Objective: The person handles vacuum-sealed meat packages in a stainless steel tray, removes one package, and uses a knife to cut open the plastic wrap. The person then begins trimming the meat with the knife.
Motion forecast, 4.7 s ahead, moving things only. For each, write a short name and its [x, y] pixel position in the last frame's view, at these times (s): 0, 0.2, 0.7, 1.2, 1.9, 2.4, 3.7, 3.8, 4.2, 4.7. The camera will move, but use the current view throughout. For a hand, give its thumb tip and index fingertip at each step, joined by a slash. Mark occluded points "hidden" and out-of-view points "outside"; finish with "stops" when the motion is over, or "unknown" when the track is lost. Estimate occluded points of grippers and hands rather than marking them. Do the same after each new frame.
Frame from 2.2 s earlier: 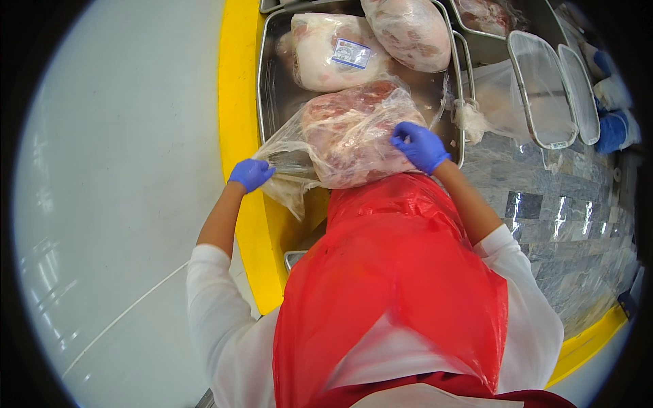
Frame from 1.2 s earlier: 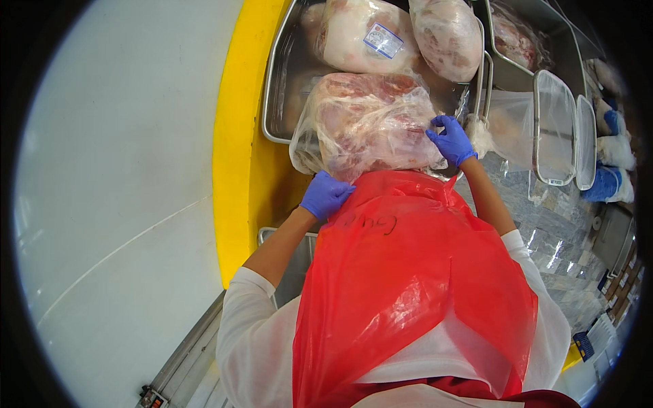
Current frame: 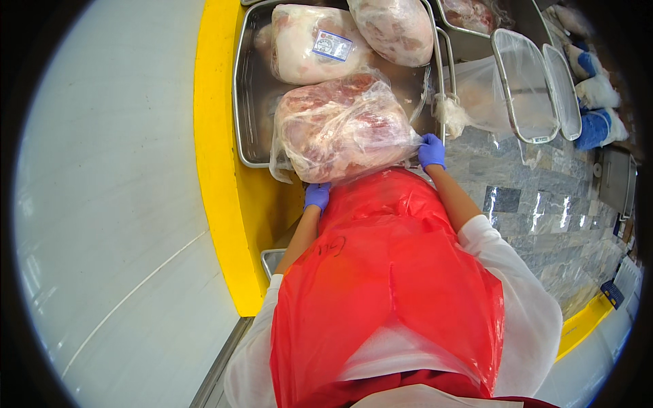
large raw pork leg: [345, 128] [344, 127] [341, 135] [364, 120] [347, 143] [364, 123] [387, 105] [400, 97] [415, 84] [409, 103]
clear plastic meat bag: [345, 138] [343, 136] [338, 141] [342, 130] [358, 144] [390, 149] [473, 205] [494, 203] [436, 136] [326, 144]
left hand: [327, 180]/[323, 176] [330, 179]/[324, 178] [283, 160]/[281, 173] [291, 157]/[281, 167] [361, 111]/[372, 107] [466, 196]/[473, 190] [380, 169]/[402, 172] [407, 136]/[433, 138] [276, 120]/[300, 116] [247, 151]/[246, 151]
right hand: [425, 142]/[421, 142] [421, 137]/[417, 136] [407, 157]/[401, 154] [432, 133]/[429, 133] [402, 182]/[401, 183] [422, 185]/[423, 190] [569, 331]/[563, 342] [580, 336]/[573, 347] [517, 165]/[527, 156] [386, 183]/[392, 191]

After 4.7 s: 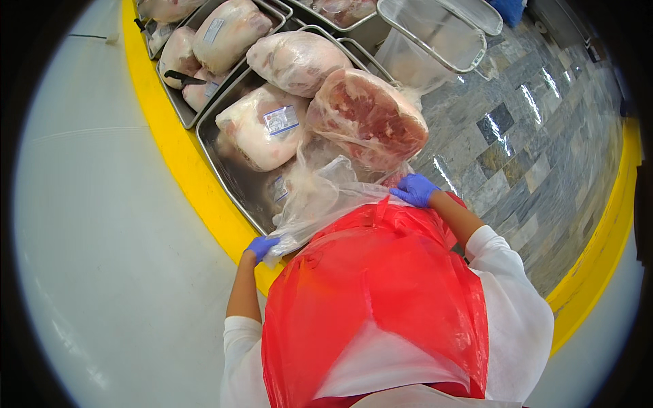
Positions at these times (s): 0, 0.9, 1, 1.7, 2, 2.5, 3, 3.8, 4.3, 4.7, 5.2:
large raw pork leg: [367, 118] [369, 125] [372, 122] [348, 136] [349, 133] [360, 124] [370, 130] [352, 139] [365, 133] [358, 138] [364, 123]
clear plastic meat bag: [332, 194] [349, 181] [351, 179] [310, 201] [312, 198] [352, 186] [365, 194] [405, 191] [433, 200] [416, 188] [479, 172]
left hand: [276, 239]/[275, 238] [317, 162]/[317, 170] [316, 164]/[318, 172] [245, 196]/[247, 220] [250, 179]/[242, 178] [304, 105]/[304, 109] [213, 133]/[213, 148] [366, 127]/[370, 119] [473, 179]/[475, 177] [367, 200]/[364, 185] [418, 191]/[413, 193]
right hand: [396, 192]/[405, 194] [400, 169]/[405, 177] [397, 171]/[400, 180] [389, 191]/[388, 199] [388, 208]/[391, 221] [411, 214]/[406, 220] [507, 228]/[495, 227] [469, 215]/[473, 233] [477, 194]/[476, 208] [459, 162]/[458, 178] [575, 181]/[577, 176]

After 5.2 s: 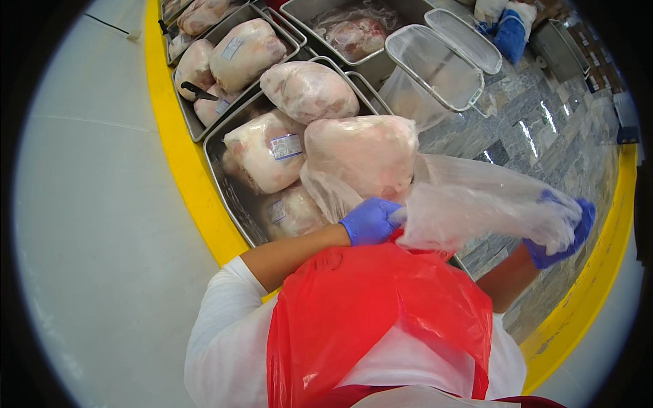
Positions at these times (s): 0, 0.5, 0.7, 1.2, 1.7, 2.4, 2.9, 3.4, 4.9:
large raw pork leg: [361, 156] [350, 156] [350, 156] [358, 159] [342, 167] [339, 159] [352, 173] [359, 178] [343, 165]
clear plastic meat bag: [464, 204] [368, 201] [362, 215] [381, 215] [389, 239] [467, 228] [495, 233] [422, 170] [394, 177]
left hand: [407, 221]/[402, 223] [347, 214]/[348, 219] [304, 212]/[314, 221] [348, 197]/[350, 200] [336, 237]/[337, 242] [360, 223]/[365, 199] [333, 207]/[337, 203] [296, 199]/[304, 197] [336, 220]/[331, 188]
right hand: [558, 208]/[561, 203] [392, 207]/[387, 167] [374, 214]/[361, 200] [385, 210]/[395, 218] [427, 220]/[423, 239] [546, 237]/[538, 232] [610, 272]/[612, 263] [466, 197]/[477, 188] [440, 186]/[437, 175]

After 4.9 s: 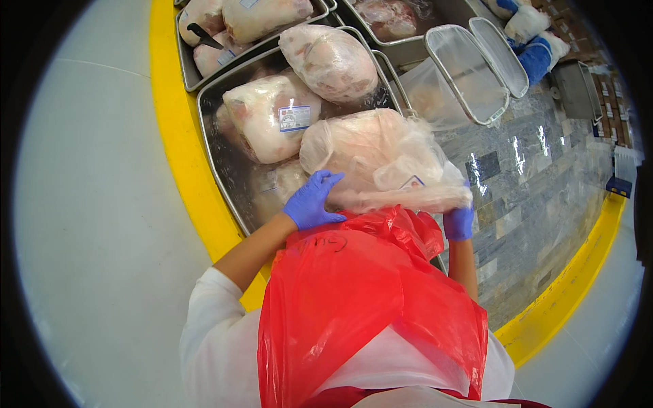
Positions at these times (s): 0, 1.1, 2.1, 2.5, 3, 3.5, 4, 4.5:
large raw pork leg: [357, 151] [361, 154] [361, 160] [377, 145] [353, 155] [354, 150] [352, 158] [358, 157]
clear plastic meat bag: [408, 175] [431, 227] [484, 228] [488, 252] [395, 173] [424, 199] [494, 208] [480, 205]
left hand: [341, 209]/[342, 175] [351, 173]/[346, 138] [333, 231]/[331, 227] [340, 260]/[347, 245] [419, 273]/[437, 265] [379, 213]/[380, 191] [399, 208]/[410, 197] [386, 211]/[389, 183]
right hand: [448, 193]/[446, 181] [465, 254]/[462, 239] [561, 261]/[556, 235] [587, 320]/[593, 307] [381, 212]/[390, 179] [452, 209]/[442, 193] [487, 227]/[529, 213] [498, 239]/[523, 226]

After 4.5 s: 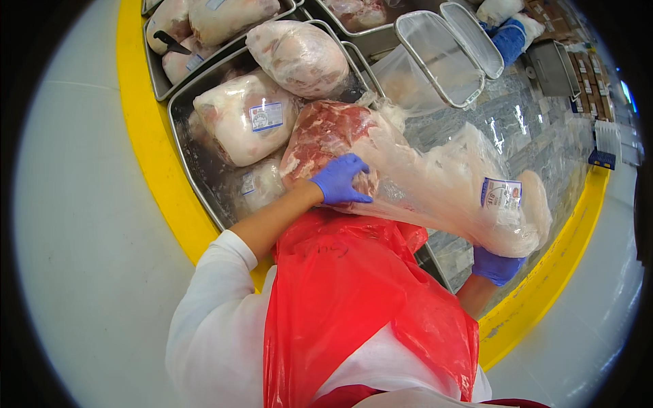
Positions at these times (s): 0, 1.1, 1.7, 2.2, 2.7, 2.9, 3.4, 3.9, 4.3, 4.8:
large raw pork leg: [335, 150] [320, 176] [325, 175] [310, 158] [331, 149] [323, 149] stops
clear plastic meat bag: [464, 189] [472, 177] [407, 222] [404, 205] [434, 204] [447, 184] [437, 190] [405, 180] [372, 148] [382, 144]
left hand: [367, 203]/[369, 174] [352, 221]/[353, 217] [364, 142]/[354, 124] [392, 127]/[383, 129] [384, 224]/[389, 197] [382, 216]/[378, 200] [366, 217]/[359, 207] [357, 220]/[354, 207] [374, 193]/[373, 184] [374, 174]/[365, 163]
right hand: [486, 223]/[510, 207] [490, 207]/[518, 188] [446, 234]/[457, 222] [435, 225]/[442, 216] [462, 205]/[462, 194] [459, 203]/[473, 182] [498, 193]/[491, 173] [428, 151]/[412, 150] [372, 156]/[381, 139] [397, 141]/[401, 130]

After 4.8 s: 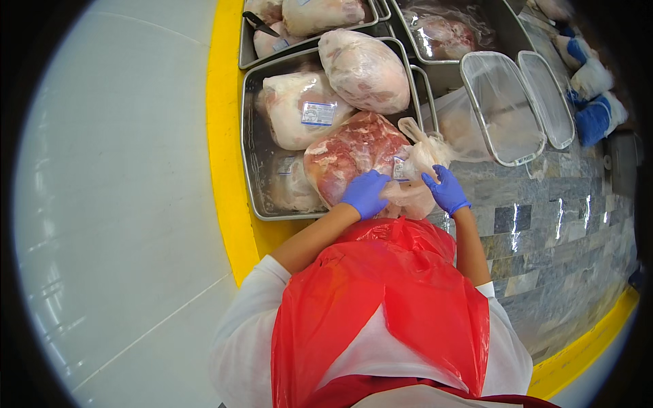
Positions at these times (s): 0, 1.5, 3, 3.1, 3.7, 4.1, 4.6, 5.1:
clear plastic meat bag: [413, 175] [420, 178] [393, 216] [390, 219] [380, 219] [389, 226] [381, 236] [371, 245]
black-handled knife: [262, 26] hidden [312, 193] [313, 194] [317, 214] [332, 218] [356, 240] [337, 231]
left hand: [386, 198]/[384, 186] [250, 18]/[249, 20] [269, 192]/[288, 178] [271, 192]/[290, 180] [289, 198]/[309, 199] [307, 203]/[328, 202] [340, 233]/[351, 224] [308, 229]/[325, 222]
right hand: [424, 177]/[436, 168] [397, 234]/[412, 239] [333, 234]/[346, 234] [332, 234]/[344, 235] [372, 227]/[381, 227] [362, 226]/[366, 229] [344, 230]/[343, 233] [342, 241]/[337, 243]

